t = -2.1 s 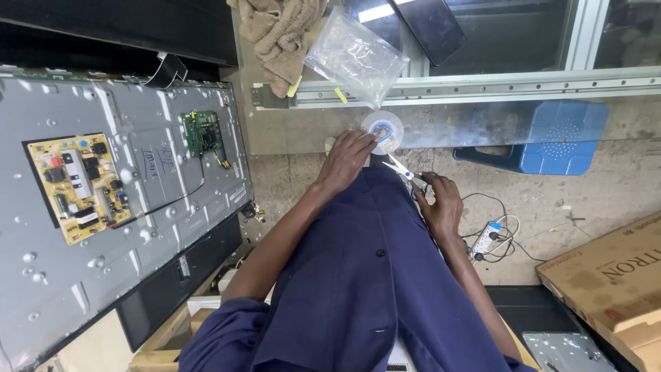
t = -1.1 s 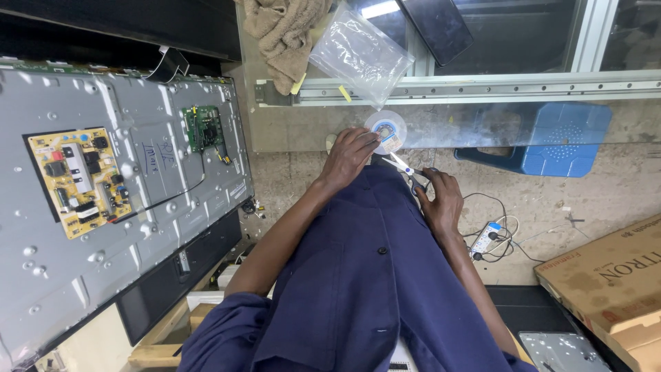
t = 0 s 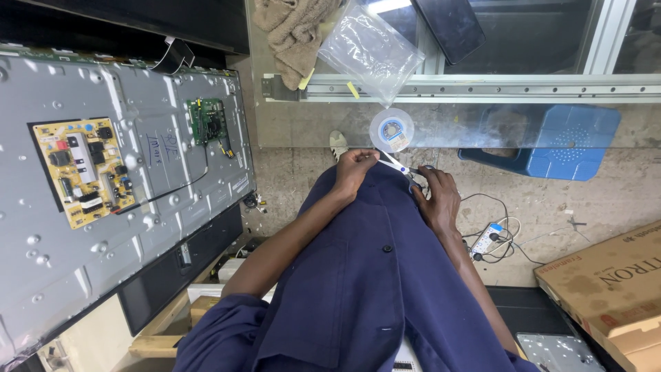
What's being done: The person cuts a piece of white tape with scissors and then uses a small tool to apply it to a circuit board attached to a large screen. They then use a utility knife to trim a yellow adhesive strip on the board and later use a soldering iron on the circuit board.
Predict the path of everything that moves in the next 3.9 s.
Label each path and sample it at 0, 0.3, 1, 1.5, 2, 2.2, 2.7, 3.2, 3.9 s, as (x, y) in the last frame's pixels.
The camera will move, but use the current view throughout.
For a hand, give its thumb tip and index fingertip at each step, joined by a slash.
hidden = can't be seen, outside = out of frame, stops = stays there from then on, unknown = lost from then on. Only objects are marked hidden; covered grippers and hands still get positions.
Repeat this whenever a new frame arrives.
scissors with dark handles: (405, 170) (406, 170) (404, 169) (403, 169) (403, 169) (403, 170) (405, 175) (388, 178) (371, 163)
left hand: (377, 155)/(379, 151) (382, 157)/(383, 153) (382, 156)/(382, 153) (383, 156)/(382, 153) (382, 155)/(382, 152) (382, 155)/(381, 152) (370, 156)/(370, 151) (352, 151)/(352, 147) (342, 147)/(340, 143)
right hand: (412, 187)/(420, 168) (412, 186)/(420, 167) (411, 187)/(418, 167) (410, 187)/(418, 168) (410, 186)/(417, 167) (410, 186)/(417, 168) (412, 192)/(418, 172) (393, 194)/(392, 177) (378, 175)/(368, 167)

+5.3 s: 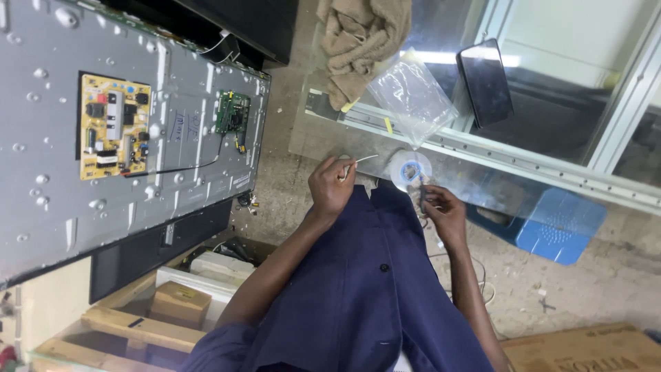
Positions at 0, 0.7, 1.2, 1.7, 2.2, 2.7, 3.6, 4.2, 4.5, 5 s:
thin strip of white tape: (366, 158) (291, 249) (177, 368) outside outside outside outside outside outside outside
left hand: (353, 166)/(353, 161) (277, 261)/(273, 261) outside outside outside outside outside outside stops
right hand: (422, 204)/(426, 188) (324, 220)/(322, 211) (184, 351)/(182, 342) outside outside outside outside outside outside outside

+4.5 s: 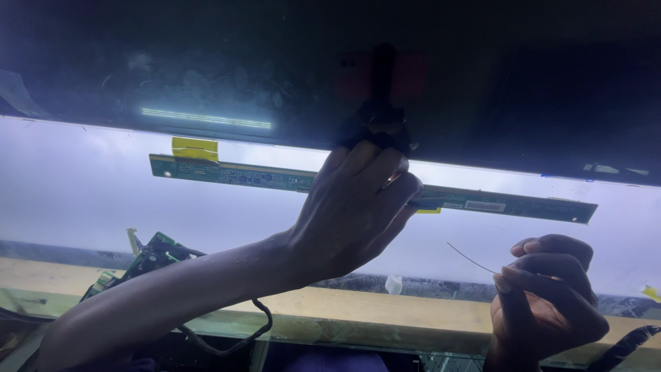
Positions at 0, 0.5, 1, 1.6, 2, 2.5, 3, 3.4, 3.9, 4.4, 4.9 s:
thin strip of white tape: (470, 259) (470, 254) (470, 253) (431, 240) (421, 226) (445, 248) (454, 253) (456, 254) (422, 306) (380, 369) (379, 353)
small yellow flex strip with black connector: (427, 209) (426, 210) (425, 210) (417, 207) (417, 207) (420, 207) (429, 211) (428, 210) (425, 223) (377, 228) (377, 259)
left hand: (412, 196)/(400, 193) (411, 202)/(401, 191) (409, 208)/(402, 191) (384, 202)/(384, 213) (387, 202)/(382, 210) (386, 206)/(390, 200) (410, 198)/(403, 195) (417, 190)/(396, 201) (408, 214)/(396, 214) (354, 226)/(342, 230) (359, 258)/(350, 257)
right hand: (501, 265)/(507, 274) (502, 258)/(507, 270) (503, 257)/(507, 268) (461, 237)/(469, 243) (458, 227)/(463, 239) (473, 243)/(484, 248) (485, 251)/(492, 253) (486, 253)/(495, 253) (462, 367)/(457, 369) (400, 360)/(404, 360) (399, 339)/(402, 343)

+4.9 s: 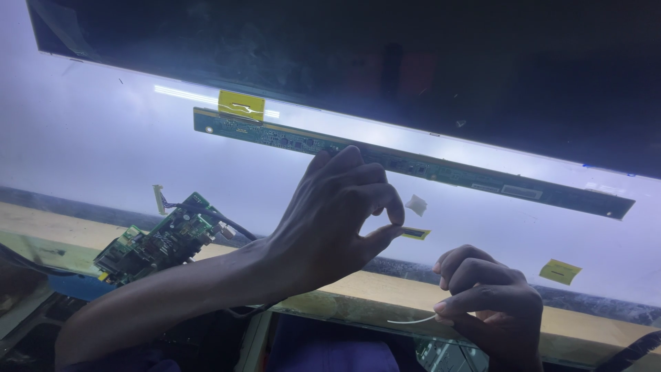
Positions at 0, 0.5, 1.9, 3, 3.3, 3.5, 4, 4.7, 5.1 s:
thin strip of white tape: (412, 321) (413, 319) (434, 268) (402, 229) stops
small yellow flex strip with black connector: (413, 232) (411, 219) (408, 212) stops
left hand: (399, 226)/(390, 224) (408, 212)/(395, 210) (386, 243)/(372, 237) (358, 216)/(374, 207) (359, 214)/(374, 206) (359, 216)/(375, 205) (359, 215)/(374, 204) (360, 216)/(375, 204) (361, 221)/(374, 204)
right hand: (435, 309)/(437, 313) (436, 304)/(437, 310) (460, 265)/(465, 275) (429, 230)/(431, 235) (432, 232)/(431, 233) (432, 231)/(431, 231) (429, 231)/(429, 230) (435, 227)/(433, 230) (436, 226)/(434, 228)

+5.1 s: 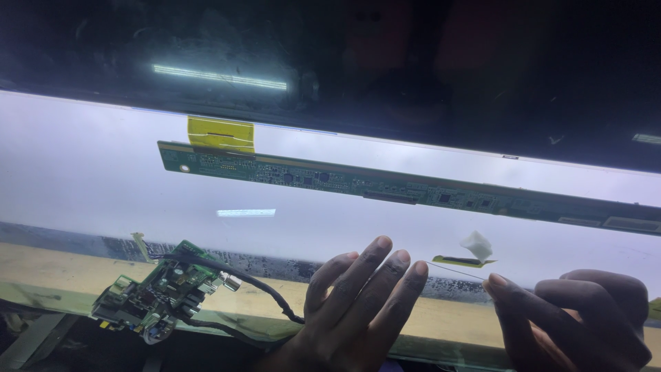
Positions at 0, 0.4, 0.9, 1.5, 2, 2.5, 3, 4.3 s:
left hand: (406, 307)/(420, 270) (406, 300)/(420, 270) (408, 362)/(419, 268) (409, 327)/(420, 268) (407, 354)/(423, 268) (411, 304)/(423, 268) (412, 334)/(424, 266) (410, 331)/(425, 264)

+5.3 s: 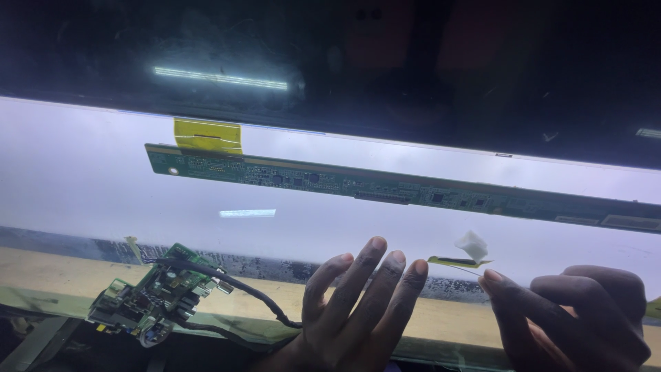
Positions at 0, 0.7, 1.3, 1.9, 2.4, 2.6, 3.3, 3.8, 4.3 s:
left hand: (410, 340)/(421, 266) (410, 295)/(423, 266) (416, 282)/(424, 267) (418, 296)/(425, 268) (413, 292)/(426, 268) (411, 292)/(427, 269) (423, 283)/(436, 275) (426, 278)/(437, 272) (427, 286)/(437, 272)

